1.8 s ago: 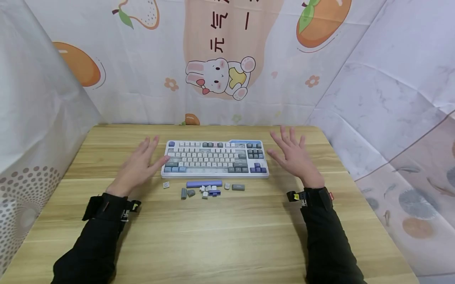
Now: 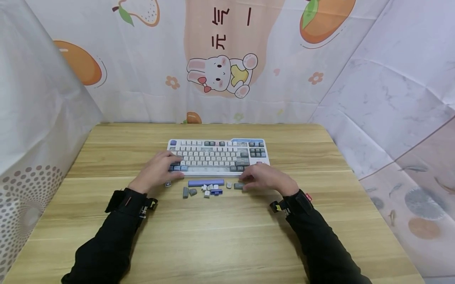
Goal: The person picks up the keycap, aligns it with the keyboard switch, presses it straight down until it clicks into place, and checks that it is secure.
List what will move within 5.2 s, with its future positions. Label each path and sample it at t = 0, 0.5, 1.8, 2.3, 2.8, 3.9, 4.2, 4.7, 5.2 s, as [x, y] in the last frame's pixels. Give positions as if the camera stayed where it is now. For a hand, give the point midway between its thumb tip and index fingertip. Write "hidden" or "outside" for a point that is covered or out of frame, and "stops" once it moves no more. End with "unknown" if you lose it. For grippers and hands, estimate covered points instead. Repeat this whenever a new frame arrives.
wide gray keycap: [239, 186] [239, 186] [240, 163] [240, 155] [241, 156] stops
right hand: [245, 187] [244, 189] [240, 171] [244, 156] [247, 158] stops

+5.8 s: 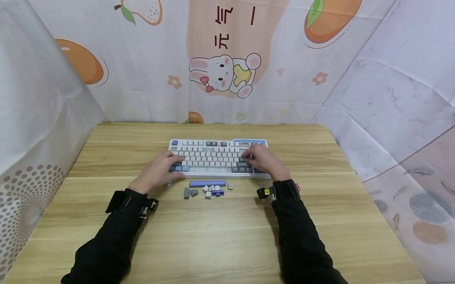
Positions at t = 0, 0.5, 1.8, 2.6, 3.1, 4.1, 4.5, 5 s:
right hand: [248, 160] [249, 160] [248, 160] [249, 161] [248, 160] [222, 178] [219, 188] [218, 193]

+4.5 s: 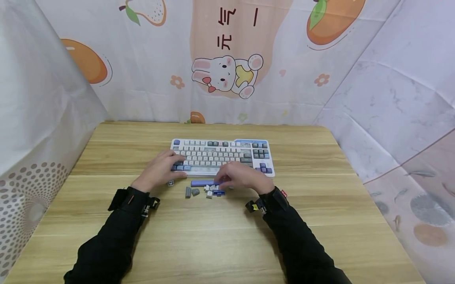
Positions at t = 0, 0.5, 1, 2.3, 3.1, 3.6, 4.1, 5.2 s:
wide purple keycap: [219, 193] [217, 192] [218, 193] [219, 192] [220, 192] [223, 182] [237, 162] [246, 150]
right hand: [220, 187] [219, 193] [219, 191] [221, 197] [222, 197] [225, 186] [239, 164] [250, 150]

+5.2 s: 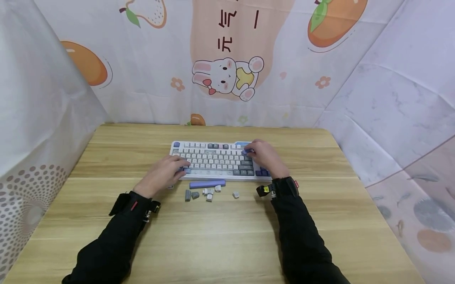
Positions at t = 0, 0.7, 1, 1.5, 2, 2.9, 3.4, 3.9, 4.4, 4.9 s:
right hand: [250, 153] [250, 153] [250, 154] [249, 154] [250, 154] [251, 153] [249, 155] [247, 155] [241, 156] [224, 168]

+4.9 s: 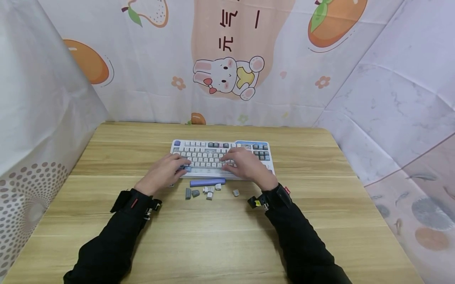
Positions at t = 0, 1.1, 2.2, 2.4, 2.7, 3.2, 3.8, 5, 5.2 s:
small white keycap: [210, 196] [209, 196] [211, 194] [211, 194] [212, 193] [211, 190] [238, 159] [245, 144] [244, 145]
right hand: [225, 167] [211, 201] [211, 199] [211, 199] [212, 199] [212, 193] [239, 161] [248, 145] [247, 145]

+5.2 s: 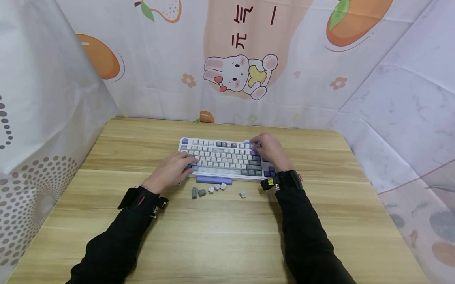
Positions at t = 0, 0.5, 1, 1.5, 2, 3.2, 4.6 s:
right hand: [256, 146] [255, 146] [255, 147] [256, 147] [255, 147] [256, 147] [241, 167]

